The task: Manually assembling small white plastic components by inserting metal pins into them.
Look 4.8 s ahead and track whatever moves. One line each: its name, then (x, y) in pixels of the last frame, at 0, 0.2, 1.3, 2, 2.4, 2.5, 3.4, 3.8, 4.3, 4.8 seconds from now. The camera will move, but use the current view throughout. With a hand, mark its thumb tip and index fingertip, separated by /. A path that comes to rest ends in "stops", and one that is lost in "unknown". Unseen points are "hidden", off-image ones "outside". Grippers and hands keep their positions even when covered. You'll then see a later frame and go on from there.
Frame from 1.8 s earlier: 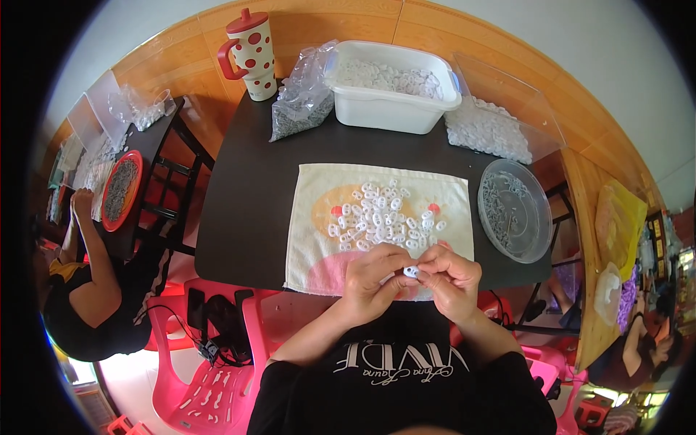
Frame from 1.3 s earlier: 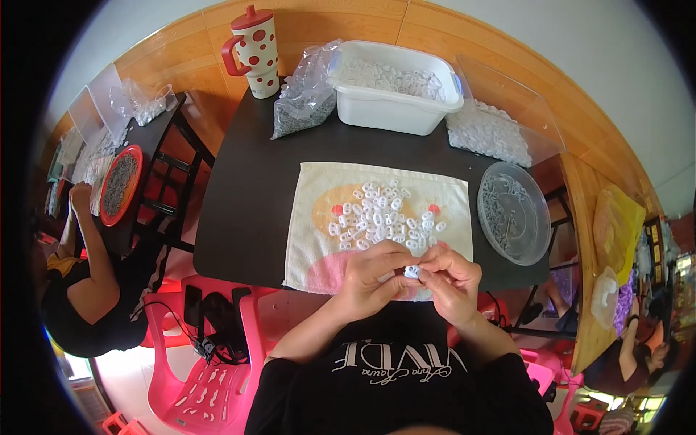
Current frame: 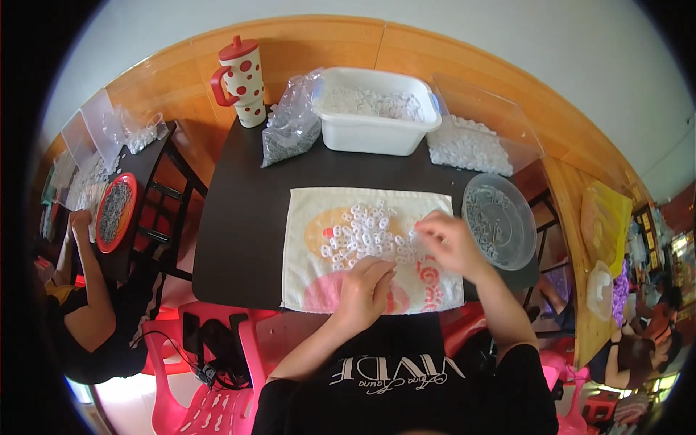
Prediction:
small metal pin: hidden hidden hidden hidden hidden hidden hidden hidden (495, 219) (424, 273)
left hand: (387, 274)/(393, 264) (386, 275)/(392, 267) (388, 283)/(390, 273) (390, 295)/(400, 287) (418, 288)/(424, 277) (414, 286)/(417, 280) (418, 287)/(424, 279) (419, 287)/(424, 281) (417, 285)/(423, 278) (419, 284)/(423, 267)
right hand: (424, 238)/(419, 232) (411, 245)/(404, 237) (412, 243)/(408, 237) (435, 287)/(429, 277) (434, 284)/(434, 280) (473, 256)/(473, 252) (498, 228)/(496, 224) (491, 229)/(485, 225) (496, 225)/(495, 221) (430, 277)/(431, 274)

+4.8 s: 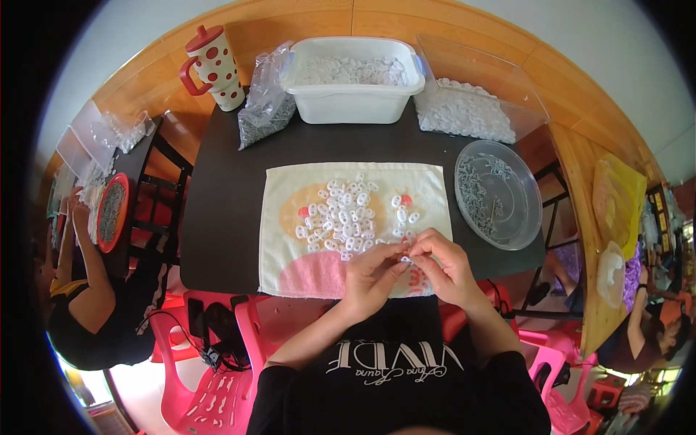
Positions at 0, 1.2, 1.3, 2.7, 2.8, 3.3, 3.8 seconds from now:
white oval plastic shell: hidden hidden hidden (421, 246) (425, 246) (412, 252) (409, 254)
right hand: (415, 257)/(416, 255) (420, 258)/(415, 247) (420, 259)/(416, 248) (423, 251)/(422, 242) (427, 248)/(427, 241) (417, 248)/(412, 243) (415, 250)/(411, 245)

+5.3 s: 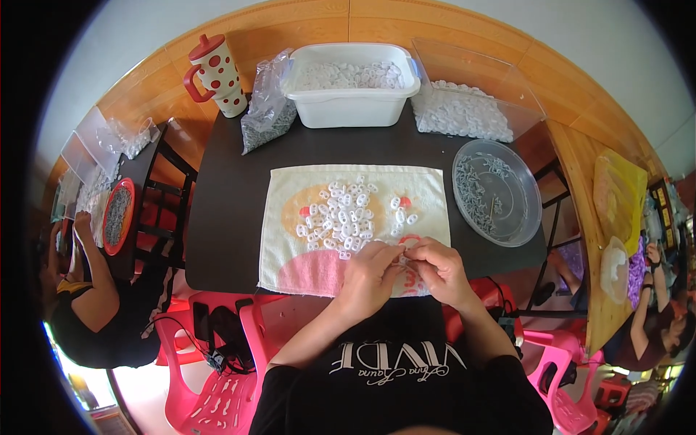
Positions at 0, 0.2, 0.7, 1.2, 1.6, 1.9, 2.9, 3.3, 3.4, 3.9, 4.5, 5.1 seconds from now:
white oval plastic shell: (403, 258) hidden hidden hidden hidden (433, 213) hidden hidden hidden hidden hidden hidden
left hand: (399, 266)/(403, 247) (396, 266)/(403, 248) (387, 273)/(398, 260) (383, 278)/(393, 270) (383, 274)/(393, 269) (379, 276)/(394, 255) (358, 271)/(359, 256) (384, 264)/(391, 252) (386, 263)/(392, 251) (394, 261)/(398, 250) stops
right hand: (417, 262)/(410, 255) (416, 263)/(407, 256) (409, 280)/(404, 271) (406, 287)/(407, 281) (408, 283)/(411, 280) (446, 214)/(444, 213) (392, 250)/(389, 245) (443, 236)/(441, 233) (477, 216)/(476, 212) (505, 179)/(500, 171) (507, 193)/(502, 186) (462, 217)/(459, 214)

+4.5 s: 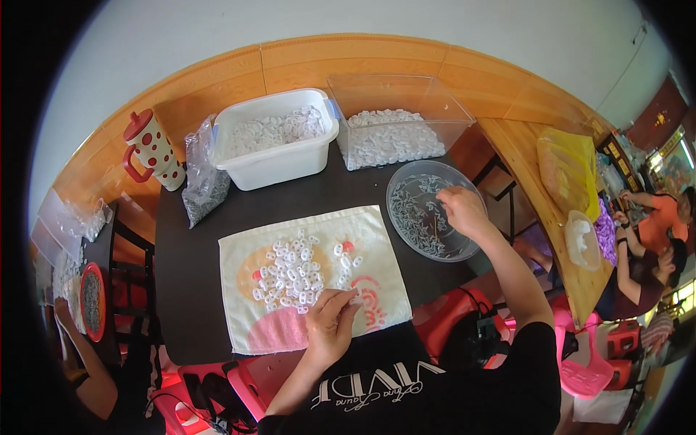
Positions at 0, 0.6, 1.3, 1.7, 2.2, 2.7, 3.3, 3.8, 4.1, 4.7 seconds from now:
small metal pin: hidden (395, 244) (368, 283) (368, 283) (364, 282) (348, 286) (347, 283) hidden hidden hidden
left hand: (353, 305)/(354, 293) (354, 303)/(355, 293) (356, 326)/(359, 306) (335, 289)/(341, 273) (345, 293)/(350, 286) (341, 296)/(344, 279) (340, 298)/(344, 278) (326, 300)/(326, 283) (318, 296)/(320, 280) (319, 290)/(312, 263)
right hand: (447, 206)/(441, 201) (404, 246)/(400, 245) (375, 284)/(373, 282) (373, 284)/(372, 284) (370, 282)/(368, 282) (355, 285)/(353, 286) (353, 286)/(355, 286) (334, 292)/(337, 289) (329, 290)/(336, 288) (335, 287)/(329, 277)

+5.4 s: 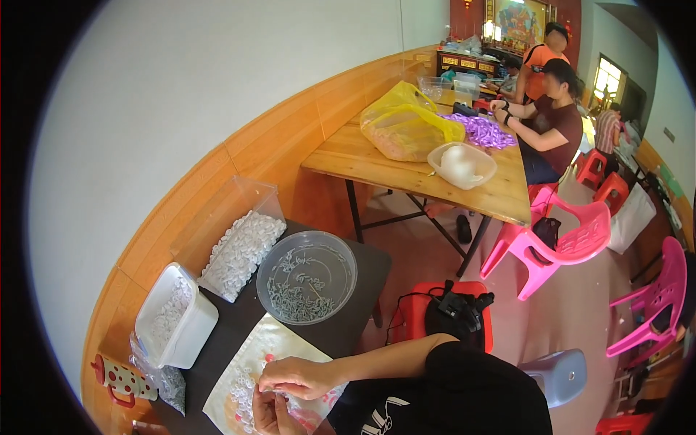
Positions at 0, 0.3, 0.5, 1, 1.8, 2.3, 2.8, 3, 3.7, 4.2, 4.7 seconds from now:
small white plastic insert: hidden hidden hidden (277, 403) (272, 396) (279, 402) (283, 395) (284, 395) (297, 390) stops
white oval plastic shell: hidden hidden hidden hidden hidden hidden hidden hidden (300, 362) (294, 381) (294, 387)
left hand: (276, 396)/(270, 387) (273, 396)/(264, 388) (273, 397)/(263, 389) (268, 403)/(261, 396) (263, 402)/(259, 397) (277, 406)/(268, 398) (284, 400)/(275, 391) (286, 400)/(279, 391) (297, 394)/(293, 387) (303, 393)/(290, 382) (304, 394)/(290, 384)
right hand: (278, 389)/(263, 389) (277, 393)/(266, 393) (278, 392)/(265, 385) (301, 390)/(287, 384) (307, 389)/(303, 382) (310, 381)/(297, 376) (312, 356)/(300, 357) (308, 361)/(298, 360) (300, 360)/(294, 358) (296, 375)/(289, 376) (298, 383)/(289, 385)

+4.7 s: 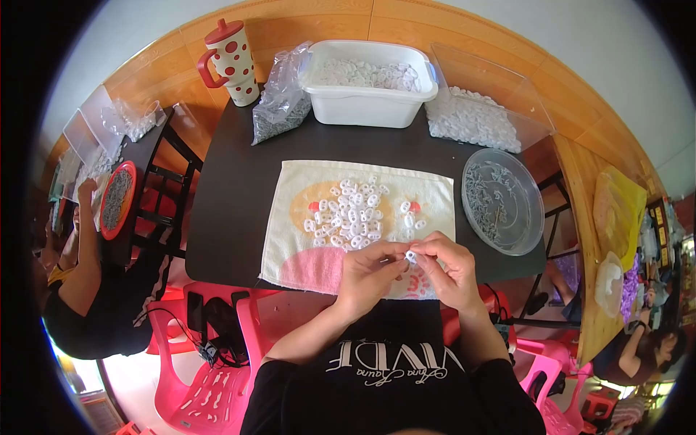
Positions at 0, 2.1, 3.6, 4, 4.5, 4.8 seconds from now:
white oval plastic shell: (412, 256) (404, 257) hidden hidden hidden (493, 101)
left hand: (404, 267)/(409, 247) (399, 267)/(408, 245) (385, 264)/(392, 251) (374, 277)/(385, 264) (372, 269)/(387, 256) (376, 267)/(389, 250)
right hand: (419, 257)/(413, 250) (414, 262)/(410, 252) (406, 260)/(398, 255) (393, 288)/(395, 279) (393, 277)/(392, 271) (498, 124)/(499, 120)

